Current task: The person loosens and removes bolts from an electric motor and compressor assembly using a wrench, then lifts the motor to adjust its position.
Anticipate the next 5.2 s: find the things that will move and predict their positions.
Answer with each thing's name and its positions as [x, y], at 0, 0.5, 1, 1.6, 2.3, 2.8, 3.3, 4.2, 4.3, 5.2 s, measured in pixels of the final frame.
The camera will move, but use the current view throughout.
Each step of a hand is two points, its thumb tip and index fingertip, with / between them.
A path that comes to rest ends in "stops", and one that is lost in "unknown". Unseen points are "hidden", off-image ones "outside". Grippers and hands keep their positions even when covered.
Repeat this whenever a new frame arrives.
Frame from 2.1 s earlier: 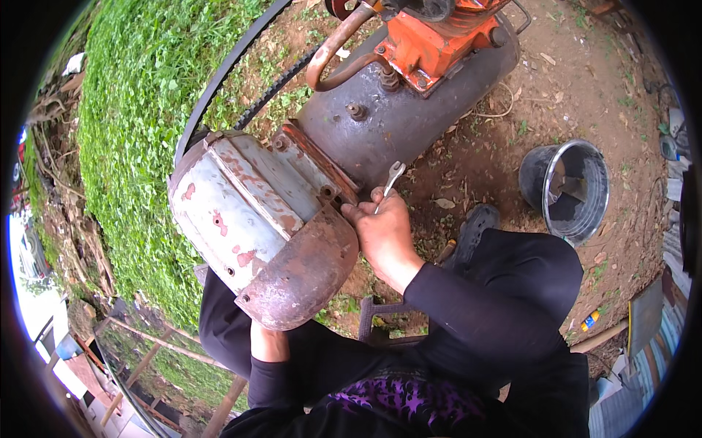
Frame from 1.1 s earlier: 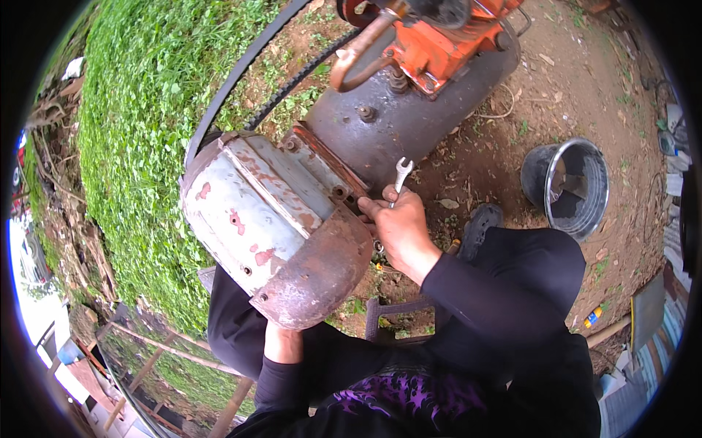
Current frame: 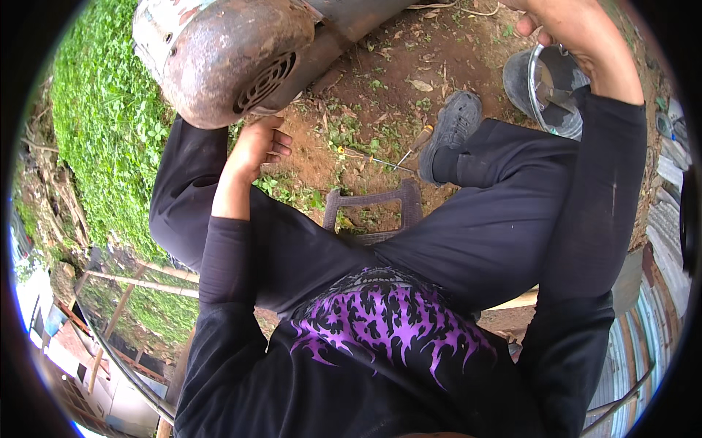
silver open-end wrench: [562, 48] [624, 104] [628, 67] [638, 132] [641, 132] [638, 118] [641, 82] [613, 171] [593, 155] hidden
long screwdriver with brownish handle: [367, 158] [367, 158] [388, 168] [344, 143] [326, 131] [327, 134] [327, 143] stops
screwdriver with orange-capped handle: [417, 143] [417, 143] [417, 143] [417, 143] [417, 143] [417, 143] [401, 139] [356, 127] [340, 139] [326, 126]
dark plastic bucket: [548, 88] [548, 88] [548, 88] [548, 88] [548, 88] [548, 88] [548, 88] [548, 88] [548, 88] [623, 151]
left hand: [278, 117]/[286, 121] [352, 151]/[357, 144] [358, 169]/[354, 162] [324, 142]/[315, 133] [298, 136]/[296, 133] [301, 160]/[300, 152] [412, 144]/[410, 141] [340, 137]/[329, 135] [325, 147]/[311, 143] [305, 135]/[294, 130]
right hand: outside/[524, 5] [586, 21]/[596, 40] [592, 22]/[610, 55] [621, 68]/[627, 89] [619, 80]/[623, 94] [621, 84]/[619, 91] [618, 65]/[624, 87] [616, 140]/[614, 144] [607, 137]/[604, 139] [673, 181]/[672, 180]

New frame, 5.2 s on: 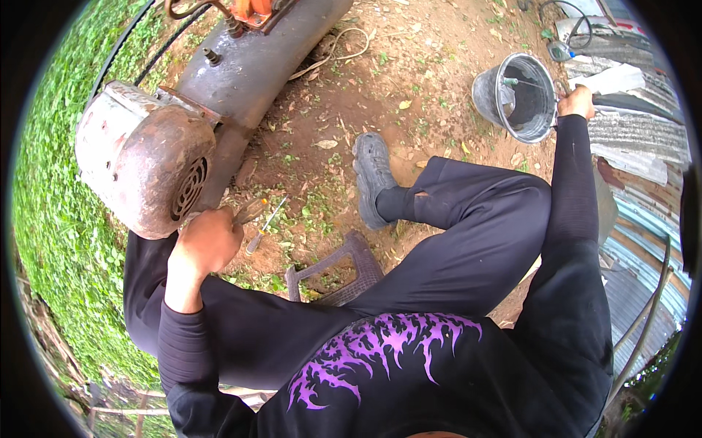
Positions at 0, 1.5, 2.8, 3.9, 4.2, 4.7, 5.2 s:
silver open-end wrench: hidden hidden [358, 166] [365, 154] [365, 154] [367, 144] [360, 133]
screwdriver with orange-capped handle: [248, 212] [243, 230] [247, 233] [249, 224] [246, 219] stops
dark plastic bucket: [518, 97] hidden [500, 114] stops
left hand: [235, 227]/[225, 226] [231, 243]/[223, 249] [235, 246]/[224, 247] [236, 242]/[227, 244] [234, 237]/[224, 241] [237, 239]/[229, 241] [241, 234]/[231, 238]
right hand: [577, 85]/[576, 85] [538, 123]/[544, 119] [358, 181]/[360, 181] [355, 170]/[363, 170] [357, 166]/[362, 166] [357, 154]/[363, 154] [351, 142]/[360, 150]

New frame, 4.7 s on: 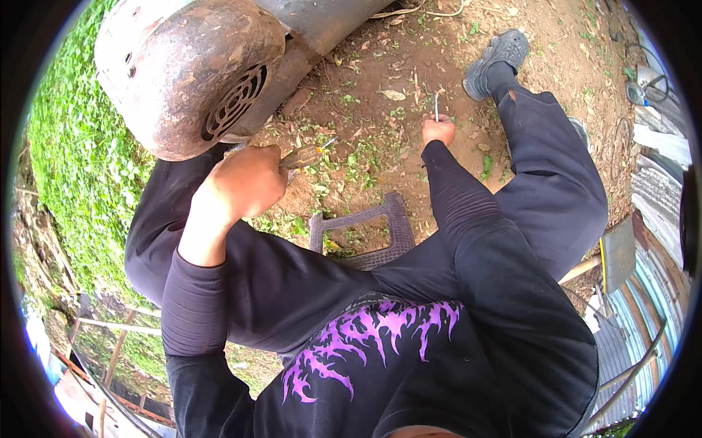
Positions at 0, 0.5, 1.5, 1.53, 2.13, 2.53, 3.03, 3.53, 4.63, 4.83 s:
silver open-end wrench: [437, 109] [432, 96] [427, 83] [430, 79] [499, 18] [412, 33] outside [424, 41] hidden hidden
screwdriver with orange-capped handle: [298, 159] [302, 156] [317, 149] [320, 151] [343, 132] [363, 117] [373, 46] [308, 74] [312, 84] [309, 91]
left hand: [277, 173]/[265, 174] [284, 169]/[270, 171] [292, 170]/[285, 172] [294, 170]/[286, 173] [326, 166]/[332, 156] [343, 156]/[340, 151] [392, 103]/[384, 111] [369, 89]/[354, 97] [352, 70]/[340, 108] [353, 80]/[336, 113]
right hand: [423, 116]/[429, 118] [419, 102]/[426, 113] [419, 92]/[420, 100] [421, 87]/[422, 95] [490, 44]/[490, 48] [409, 65]/[409, 54] [424, 22]/[420, 15] [394, 62]/[396, 53] [439, 19]/[436, 22] [468, 7]/[458, 12]

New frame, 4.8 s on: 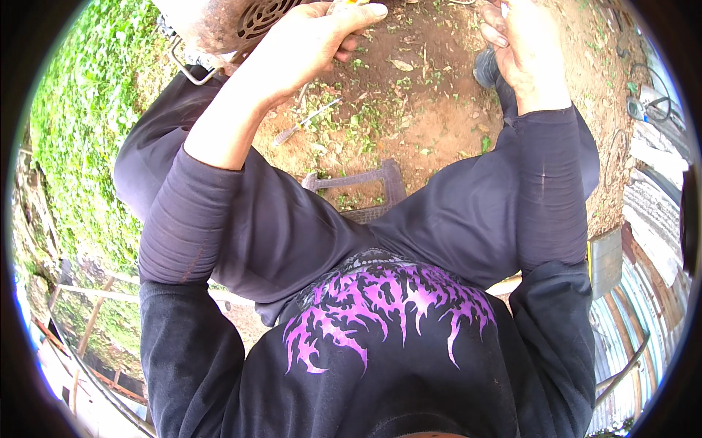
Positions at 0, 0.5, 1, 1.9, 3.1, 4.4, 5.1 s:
silver open-end wrench: hidden [539, 10] [562, 20] hidden hidden hidden outside
long screwdriver with brownish handle: [303, 123] [303, 123] [321, 112] [332, 109] stops
screwdriver with orange-capped handle: [347, 4] [358, 106] [361, 137] stops
left hand: [385, 4]/[364, 32] [329, 81]/[319, 98] [300, 124]/[294, 127] [317, 13]/outside [307, 12]/[273, 1] [293, 3]/[284, 8] [225, 37]/[245, 31]
right hand: outside outside [567, 3]/outside outside outside outside outside

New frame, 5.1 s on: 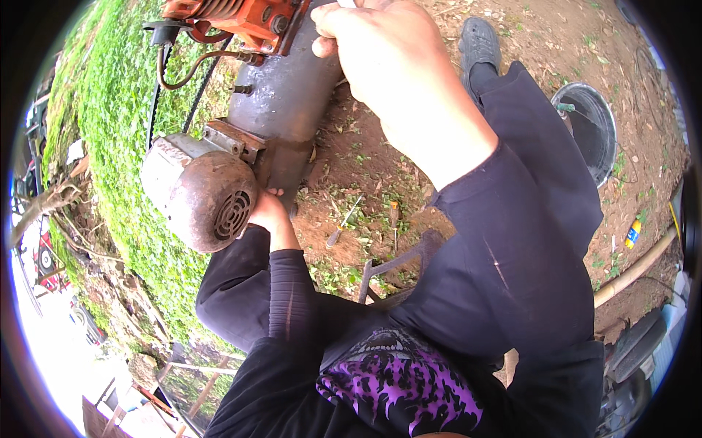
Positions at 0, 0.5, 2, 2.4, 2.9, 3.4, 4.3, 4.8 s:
silver open-end wrench: [347, 3] [346, 7] [322, 16] [322, 19] [320, 20] [314, 27] [325, 70] [365, 164]
left hand: [241, 195]/[256, 178] [265, 159]/[260, 163] [278, 184]/[259, 159] [281, 170]/[272, 168] [280, 166]/[266, 163] [265, 155]/[267, 171] [305, 191]/[306, 196] [276, 199]/[279, 201]
right hand: [330, 1]/[326, 42] [331, 16]/[326, 44] [312, 42]/[311, 56] [311, 47]/[310, 56] [310, 48]/[309, 57] [300, 56]/[305, 62] [333, 83]/[327, 82] [376, 171]/[371, 173]

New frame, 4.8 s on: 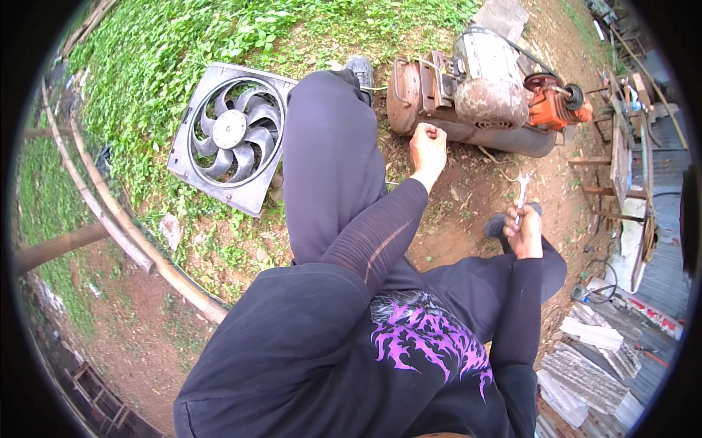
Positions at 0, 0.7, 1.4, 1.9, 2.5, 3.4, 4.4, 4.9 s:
silver open-end wrench: [521, 198] [548, 152] [544, 126] [542, 121] [529, 83] [494, 93] [492, 91] [502, 92]
left hand: [439, 130]/[434, 132] [424, 30]/[417, 35] [433, 65]/[440, 67] [442, 17]/[450, 24] [498, 119]/[498, 136] [460, 131]/[461, 132] [463, 137]/[454, 143] [481, 102]/[459, 116]
right hand: [520, 205]/[516, 202] [539, 162]/[540, 159] [537, 141]/[531, 136] [533, 128]/[527, 129] [525, 99]/[526, 105] [499, 113]/[500, 112] [495, 103]/[492, 107] [499, 109]/[499, 108]

